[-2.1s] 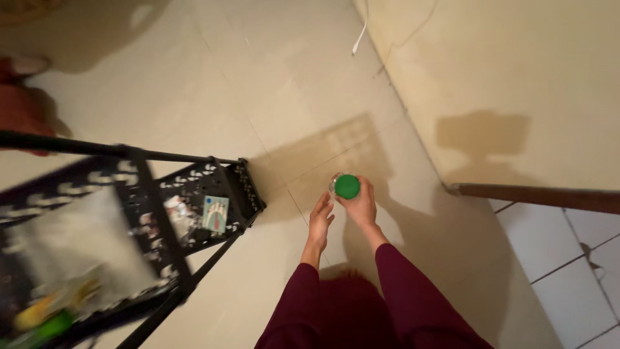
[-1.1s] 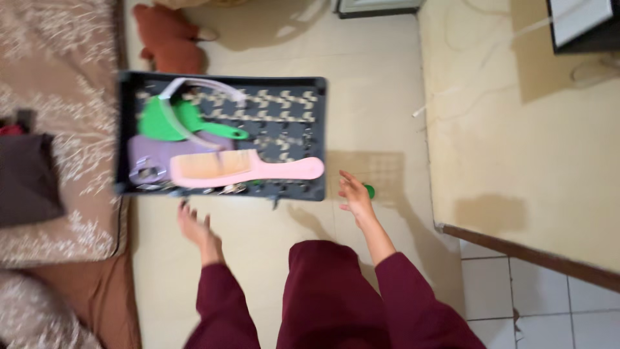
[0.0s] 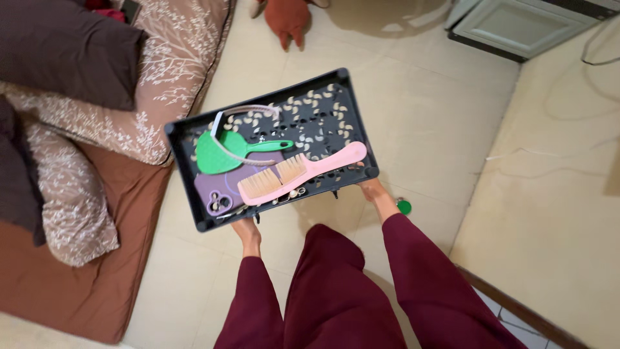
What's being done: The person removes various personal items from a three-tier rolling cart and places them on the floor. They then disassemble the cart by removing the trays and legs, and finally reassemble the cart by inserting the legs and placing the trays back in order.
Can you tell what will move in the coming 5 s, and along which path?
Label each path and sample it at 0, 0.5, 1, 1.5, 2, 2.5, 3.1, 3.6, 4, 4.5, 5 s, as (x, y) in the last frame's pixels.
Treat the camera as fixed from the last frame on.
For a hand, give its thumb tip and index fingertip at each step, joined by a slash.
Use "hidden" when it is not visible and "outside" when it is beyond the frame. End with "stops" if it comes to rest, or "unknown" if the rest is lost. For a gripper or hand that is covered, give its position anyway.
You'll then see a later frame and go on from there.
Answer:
clear jar with green lid: (403, 207) (403, 207) (403, 207) (406, 203) (379, 161) (364, 157) stops
black tiered rolling cart: (271, 155) (242, 176) (240, 160) stops
smartwatch with pale strap: (217, 126) (217, 126) (217, 126) (217, 126) (217, 126) (217, 126) (217, 126) (204, 130) (355, 90) (404, 187) (383, 172)
left hand: (237, 205)/(242, 202) (227, 236)/(229, 229) (292, 213)/(301, 210) (335, 194)/(345, 198) (328, 189)/(338, 192) (317, 206)/(331, 200) (155, 213)/(167, 192) (152, 206)/(165, 186) (270, 160)/(291, 144) (352, 182)/(358, 182) (350, 177)/(355, 175)
right hand: (350, 175)/(349, 161) (323, 159)/(322, 165) (362, 187)/(365, 178) (397, 208)/(408, 199) (377, 168)/(384, 160) (396, 161)/(384, 154) (196, 169)/(189, 157) (182, 166)/(187, 159) (357, 125)/(362, 118) (408, 193)/(411, 192) (383, 179)/(385, 177)

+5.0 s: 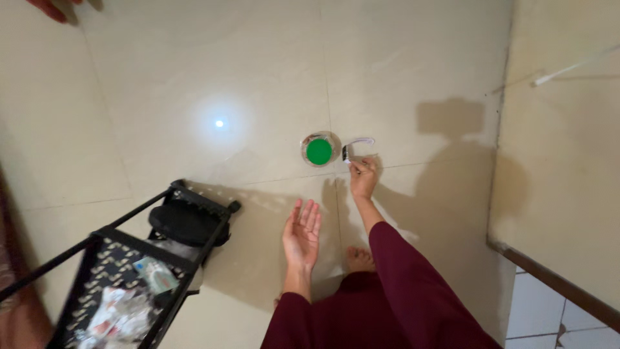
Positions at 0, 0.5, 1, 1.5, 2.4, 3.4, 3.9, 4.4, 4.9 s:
smartwatch with pale strap: (347, 153) (323, 163) stops
green hand mirror: outside outside outside outside outside (348, 161) (330, 140) stops
left hand: (291, 214)/(300, 200) (263, 244)/(275, 220) outside outside unknown
right hand: (350, 165)/(352, 161) (362, 191)/(344, 183) outside outside outside (350, 182)/(351, 177) (347, 191)/(342, 178) (267, 303)/(252, 280) outside

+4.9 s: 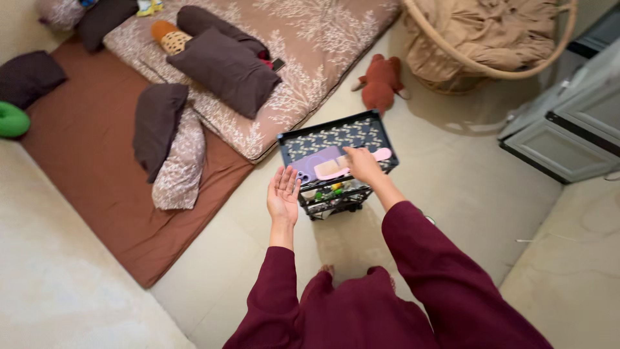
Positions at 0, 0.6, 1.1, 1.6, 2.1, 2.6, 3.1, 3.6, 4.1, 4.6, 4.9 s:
pink comb: (349, 163) (400, 125) (473, 241) (432, 262) (418, 250) stops
purple phone: (314, 164) (314, 164) (314, 164) (314, 164) (314, 164) (314, 164) (297, 176) (301, 163) (489, 188) (452, 269) (434, 262)
left hand: (271, 181)/(282, 168) (298, 164)/(312, 152) (417, 212)/(425, 213) (412, 227)/(415, 230) (402, 225)/(406, 227) (385, 185)/(394, 179) (242, 191)/(252, 177) (240, 193)/(250, 179) (410, 176)/(425, 173) (426, 220)/(430, 222) (414, 226)/(416, 229)
right hand: (348, 161)/(345, 150) (405, 138)/(407, 127) (472, 249)/(480, 248) (436, 266)/(435, 262) (431, 260)/(436, 252) (434, 190)/(435, 180) (313, 176)/(300, 157) (319, 172)/(301, 149) (504, 201)/(492, 188) (451, 260)/(462, 266) (429, 253)/(443, 257)

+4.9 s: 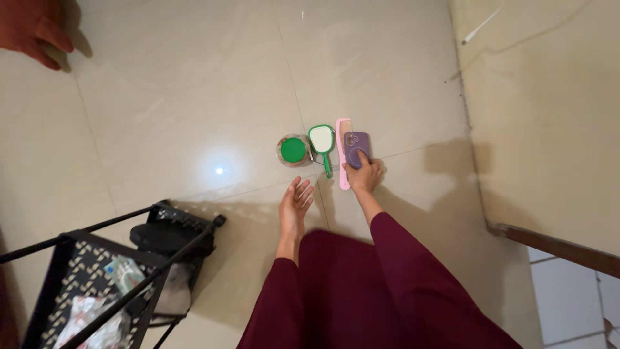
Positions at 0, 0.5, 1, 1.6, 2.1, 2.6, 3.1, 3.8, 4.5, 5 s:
purple phone: (358, 153) (333, 172) stops
bunch of small hair clips: hidden hidden hidden outside outside outside outside (300, 307) (350, 185) hidden
left hand: (289, 188)/(299, 178) (274, 214)/(280, 198) outside outside outside outside outside outside (302, 207)/(308, 198) (286, 243)/(292, 228)
right hand: (343, 167)/(359, 152) (348, 171)/(344, 162) outside/(80, 342) outside outside outside outside (290, 314)/(279, 292) (346, 186)/(345, 181) (351, 204)/(346, 198)

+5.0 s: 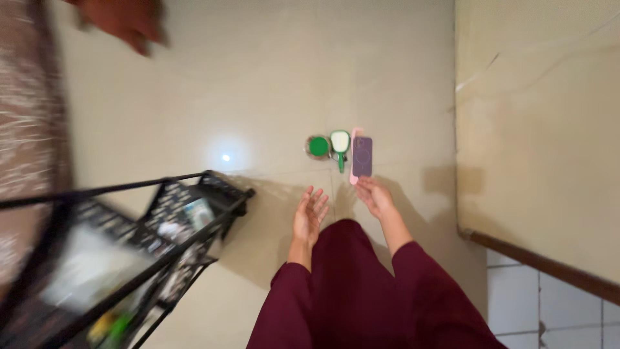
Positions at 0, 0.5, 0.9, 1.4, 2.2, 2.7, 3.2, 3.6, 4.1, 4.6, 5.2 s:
white-capped bottle: hidden hidden outside outside outside (292, 233) (321, 181) (314, 181) stops
pair of small green- and yellow-capped bottles: (94, 328) (94, 328) (94, 328) (94, 328) (94, 328) (94, 328) (94, 328) (94, 328) (94, 328) (107, 325) (131, 273)
left hand: (306, 196)/(311, 187) (196, 313)/(202, 288) outside (118, 348)/(116, 329) (158, 296)/(163, 279) (231, 247)/(238, 234) (261, 224)/(268, 214) (258, 226)/(264, 216) (192, 266)/(195, 249) (169, 300)/(168, 280) (169, 299)/(167, 280)
right hand: (364, 182)/(360, 176) (253, 247)/(245, 238) (167, 298)/(162, 285) (107, 312)/(82, 285) outside/(64, 338) (294, 223)/(303, 203) (315, 186)/(325, 171) (320, 188)/(327, 173) (201, 275)/(192, 267) (120, 322)/(101, 321) (132, 268)/(127, 268)

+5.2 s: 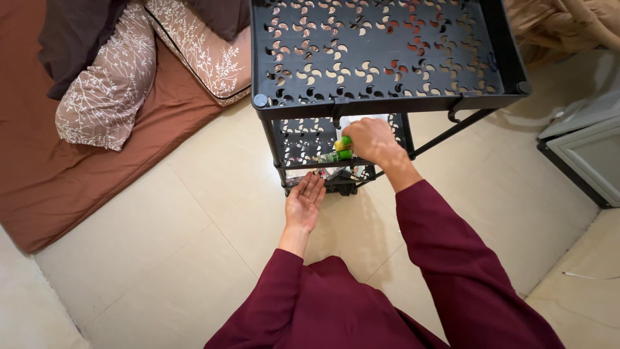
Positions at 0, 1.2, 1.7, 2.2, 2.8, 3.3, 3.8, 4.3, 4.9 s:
pair of small green- and yellow-capped bottles: (344, 143) (426, 276) (425, 262) (435, 248) stops
small clear bottle with green cap: (336, 156) (336, 156) (336, 156) (336, 156) (336, 156) (326, 141) (469, 229) (421, 226) hidden
left hand: (299, 184)/(311, 174) (388, 247)/(395, 249) (399, 241)/(404, 243) (378, 222)/(385, 221) (313, 177)/(326, 169) (297, 179)/(312, 168) (363, 216)/(374, 214) (377, 231)/(385, 232) (362, 216)/(372, 214)
right hand: (354, 142)/(348, 138) (424, 271)/(425, 273) (422, 264)/(431, 267) (439, 261)/(437, 255) (354, 157)/(351, 146) (336, 147)/(336, 137) (467, 235)/(469, 223) (409, 231)/(409, 229) (409, 224)/(412, 224)

